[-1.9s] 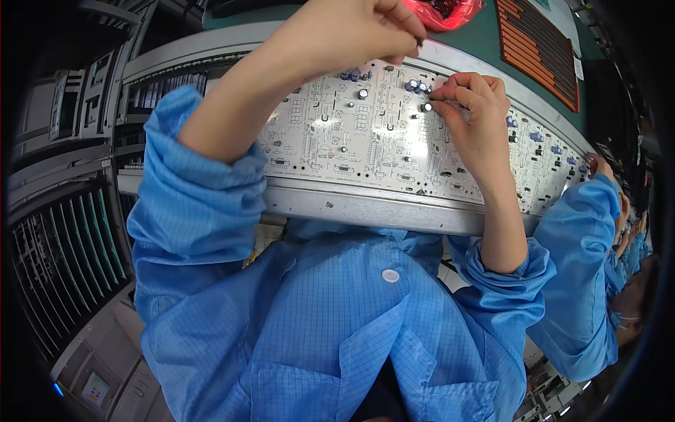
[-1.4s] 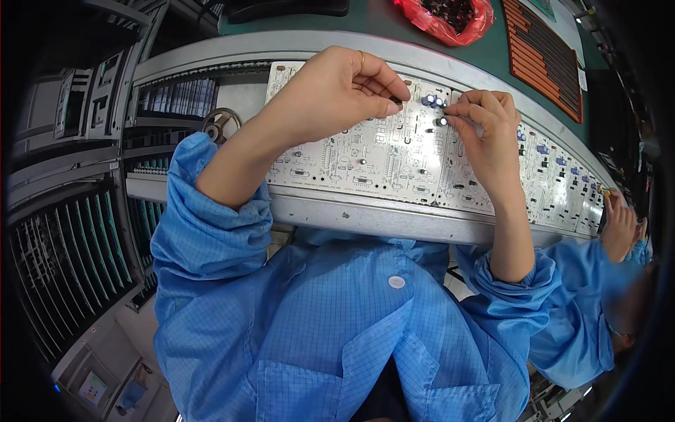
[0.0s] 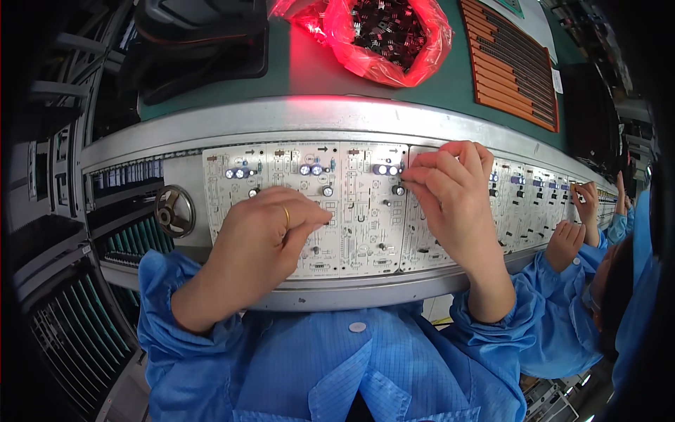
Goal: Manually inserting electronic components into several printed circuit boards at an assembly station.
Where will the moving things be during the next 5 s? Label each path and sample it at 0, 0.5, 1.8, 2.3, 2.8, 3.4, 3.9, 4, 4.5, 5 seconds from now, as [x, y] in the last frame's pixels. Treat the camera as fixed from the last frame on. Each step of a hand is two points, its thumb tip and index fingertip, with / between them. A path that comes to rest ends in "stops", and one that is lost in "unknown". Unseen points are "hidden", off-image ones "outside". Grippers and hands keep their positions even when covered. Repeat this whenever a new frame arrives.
left hand: [312, 226]/[323, 217] [312, 229]/[328, 218] [334, 226]/[338, 213] [368, 244]/[375, 234] [374, 239]/[380, 230] [376, 242]/[382, 233] [380, 263]/[386, 252] [387, 259]/[391, 247] [365, 25]/[361, 26] [398, 45]/[390, 43]
right hand: [414, 187]/[412, 175] [418, 188]/[415, 178] [525, 78]/[523, 65] [468, 174]/[476, 158] [461, 189]/[467, 175] [462, 191]/[468, 176] [458, 195]/[463, 177] [458, 195]/[462, 178] [458, 179]/[459, 163] [437, 187]/[438, 171]

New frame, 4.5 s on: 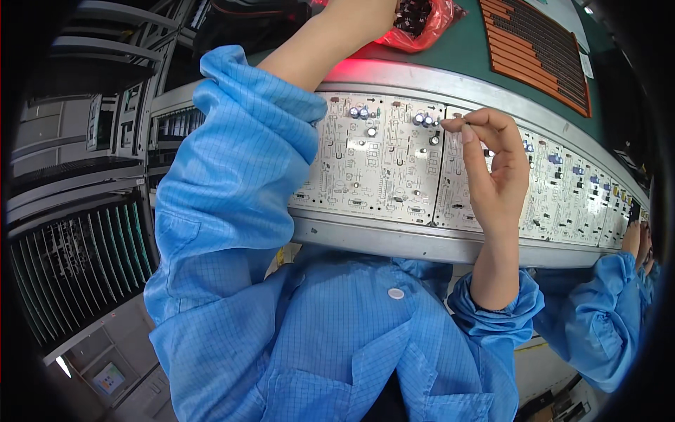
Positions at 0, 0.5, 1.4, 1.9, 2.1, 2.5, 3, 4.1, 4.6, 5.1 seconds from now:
small black electronic component: hidden hidden [353, 151] hidden hidden hidden hidden [368, 176] [366, 171] [374, 190]
left hand: [388, 8]/[386, 10] [396, 15]/[393, 15] [342, 153]/[351, 145] [351, 170]/[358, 162] [351, 172]/[356, 165] [350, 175]/[356, 168] [351, 186]/[360, 174] [354, 180]/[360, 174] [356, 167]/[361, 162] [364, 192]/[369, 182]
right hand: [466, 133]/[467, 118] [444, 138]/[445, 123] [407, 132]/[406, 121] [410, 132]/[408, 124] [413, 135]/[409, 124] [412, 138]/[408, 125] [416, 144]/[412, 131] [552, 66]/[550, 57] [549, 44]/[547, 38] [535, 54]/[532, 48]

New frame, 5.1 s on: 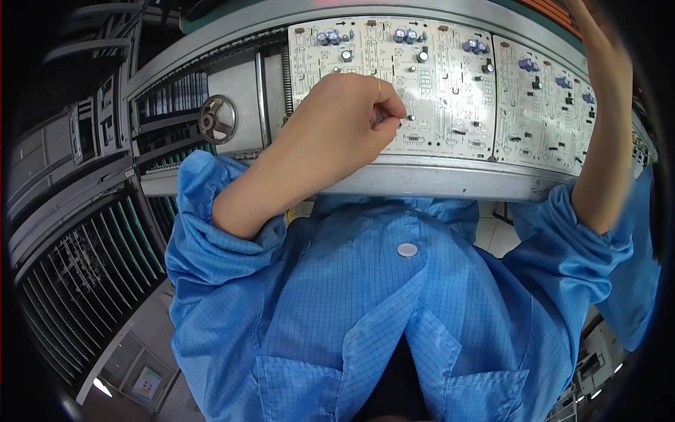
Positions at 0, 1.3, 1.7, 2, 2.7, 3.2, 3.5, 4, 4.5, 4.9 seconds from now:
small black electronic component: hidden hidden hidden hidden [364, 15] [342, 49] [346, 69] [347, 71] hidden hidden
left hand: [391, 125]/[393, 114] [400, 126]/[407, 120] outside outside [359, 19]/[368, 11] [337, 56]/[343, 47] [338, 75]/[343, 67] [339, 75]/[344, 69] [341, 84]/[345, 77] [341, 89]/[345, 80]

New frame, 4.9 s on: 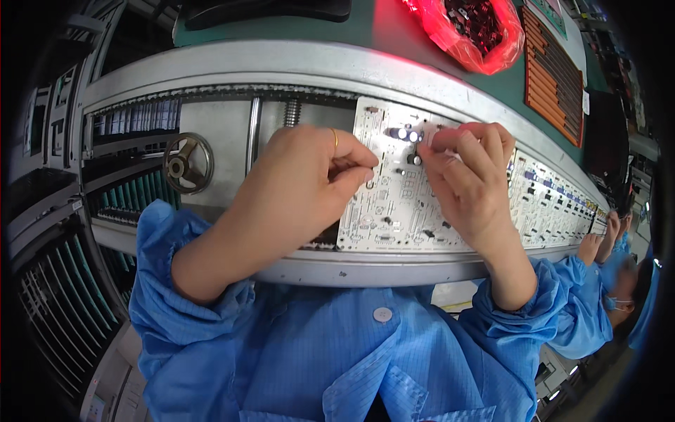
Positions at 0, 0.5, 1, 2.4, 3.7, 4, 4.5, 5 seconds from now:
white circuit board panel: hidden hidden hidden hidden [251, 133] [264, 141] stops
left hand: [363, 179]/[365, 167] [371, 211]/[372, 199] [376, 212]/[374, 200] unknown
right hand: [433, 164]/[427, 150] [490, 189]/[491, 173] [487, 228]/[489, 215] [478, 274]/[470, 274] [375, 201]/[367, 171] [364, 185]/[354, 161] [363, 179]/[357, 148] [491, 169]/[490, 137]

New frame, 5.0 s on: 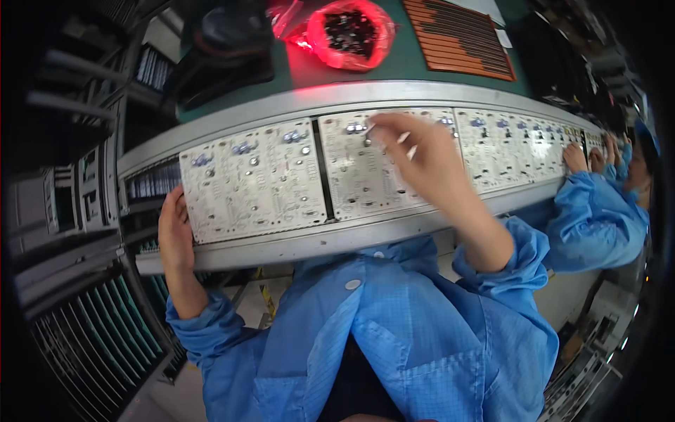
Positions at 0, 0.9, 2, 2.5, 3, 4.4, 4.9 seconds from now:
white circuit board panel: [253, 179] [280, 174] stops
small black electronic component: hidden hidden [351, 58] [316, 126] [282, 205] hidden hidden
left hand: [166, 195]/[188, 183] [345, 33]/[347, 24] [346, 50]/[351, 53] [289, 162]/[289, 148] [277, 209]/[282, 192] [314, 230]/[315, 221] [318, 237]/[318, 224]
right hand: [387, 133]/[380, 112] [473, 54]/[471, 48] [423, 103]/[413, 94] [352, 135]/[350, 125] [351, 130]/[347, 121] [354, 145]/[349, 136] [361, 148]/[352, 138]

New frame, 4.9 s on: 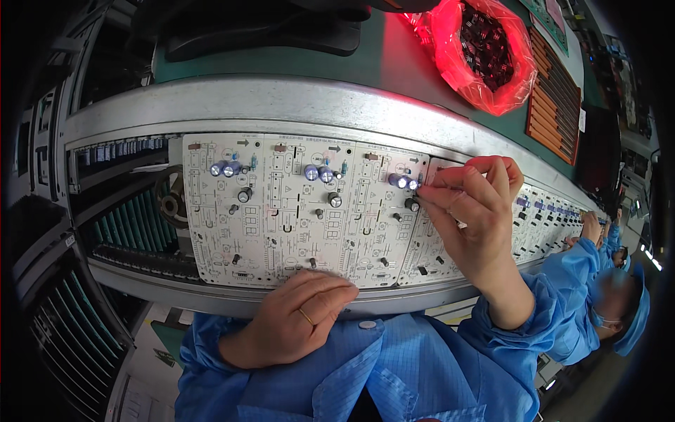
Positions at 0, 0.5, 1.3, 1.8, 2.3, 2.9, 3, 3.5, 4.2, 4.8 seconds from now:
small black electronic component: hidden hidden hidden [366, 269] [367, 253] hidden hidden hidden hidden hidden
left hand: [346, 301]/[355, 293] [345, 304]/[355, 300] [352, 284]/[356, 265] [361, 273]/[362, 256] [363, 260]/[364, 245] [369, 269]/[376, 255] [372, 277]/[383, 264] [461, 29]/[456, 23] [487, 57]/[485, 53] [343, 185]/[339, 160]
right hand: [430, 205]/[430, 194] [428, 208]/[427, 200] [560, 123]/[560, 113] [561, 107]/[559, 98] [567, 196]/[567, 169] [539, 257]/[544, 237] [520, 266]/[525, 254] [456, 300]/[457, 293] [461, 284]/[461, 271] [428, 236]/[436, 220]

